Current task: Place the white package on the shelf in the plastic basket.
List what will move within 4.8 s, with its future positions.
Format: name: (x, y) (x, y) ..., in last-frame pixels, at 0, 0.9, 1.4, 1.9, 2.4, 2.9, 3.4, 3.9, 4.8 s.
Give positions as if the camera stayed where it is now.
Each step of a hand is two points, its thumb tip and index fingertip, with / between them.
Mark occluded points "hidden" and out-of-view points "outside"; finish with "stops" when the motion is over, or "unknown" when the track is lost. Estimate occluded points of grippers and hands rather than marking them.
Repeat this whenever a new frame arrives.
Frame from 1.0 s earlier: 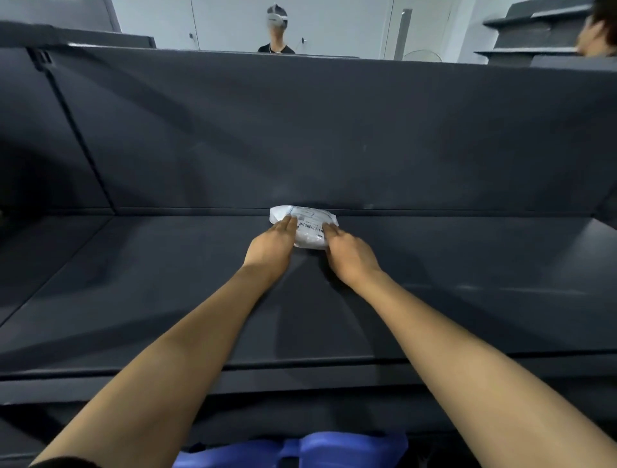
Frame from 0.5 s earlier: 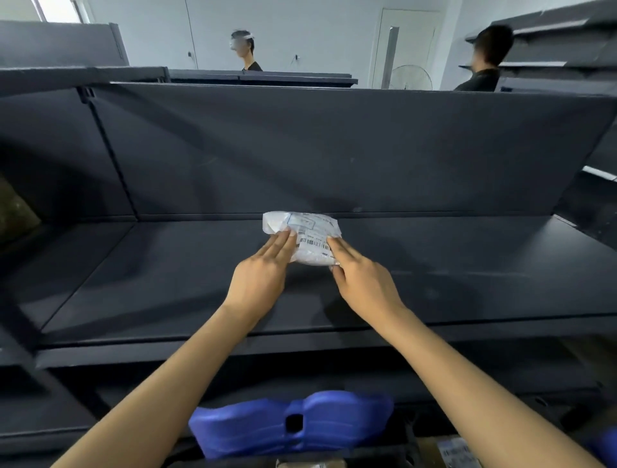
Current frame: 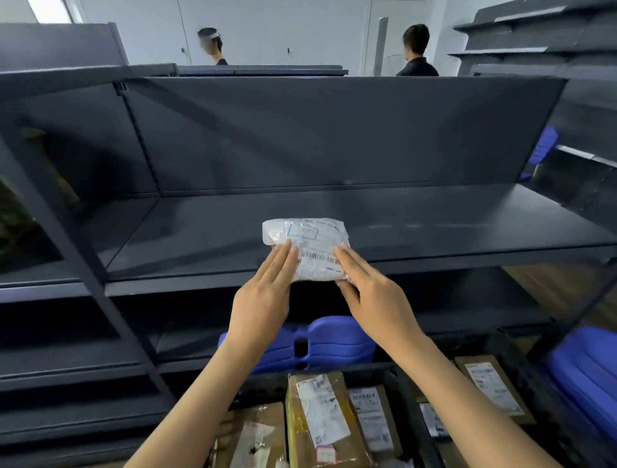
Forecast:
white plastic mailer package: (308, 248) (374, 365) (378, 387) (367, 390) (393, 399) (374, 347) (371, 360) (380, 386) (397, 399)
left hand: (274, 290)/(291, 255) (317, 439)/(340, 379) (376, 463)/(358, 429) (367, 447)/(351, 409) (363, 422)/(354, 386) (385, 397)/(368, 369) (370, 395)/(358, 364) (348, 398)/(346, 385) (360, 413)/(355, 400)
right hand: (340, 281)/(338, 247) (437, 371)/(400, 348) (400, 401)/(390, 376) (407, 410)/(397, 364) (420, 349)/(398, 333) (413, 335)/(406, 331) (450, 348)/(420, 326) (424, 397)/(407, 360) (427, 403)/(431, 388)

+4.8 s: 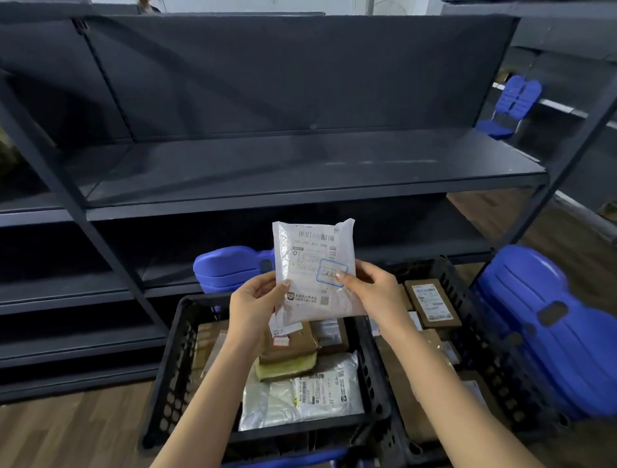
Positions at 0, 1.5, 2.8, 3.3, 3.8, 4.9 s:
white plastic mailer package: (315, 271) (486, 344) (479, 369) (470, 380) (473, 380) hidden
left hand: (287, 281)/(285, 274) (476, 371)/(478, 352) (501, 393)/(463, 377) (486, 401)/(460, 392) (490, 408)/(461, 376) (500, 397)/(474, 354)
right hand: (337, 272)/(340, 262) (508, 344)/(500, 327) (492, 375)/(478, 369) (482, 371)/(468, 384) (489, 400)/(480, 364) (502, 380)/(479, 352)

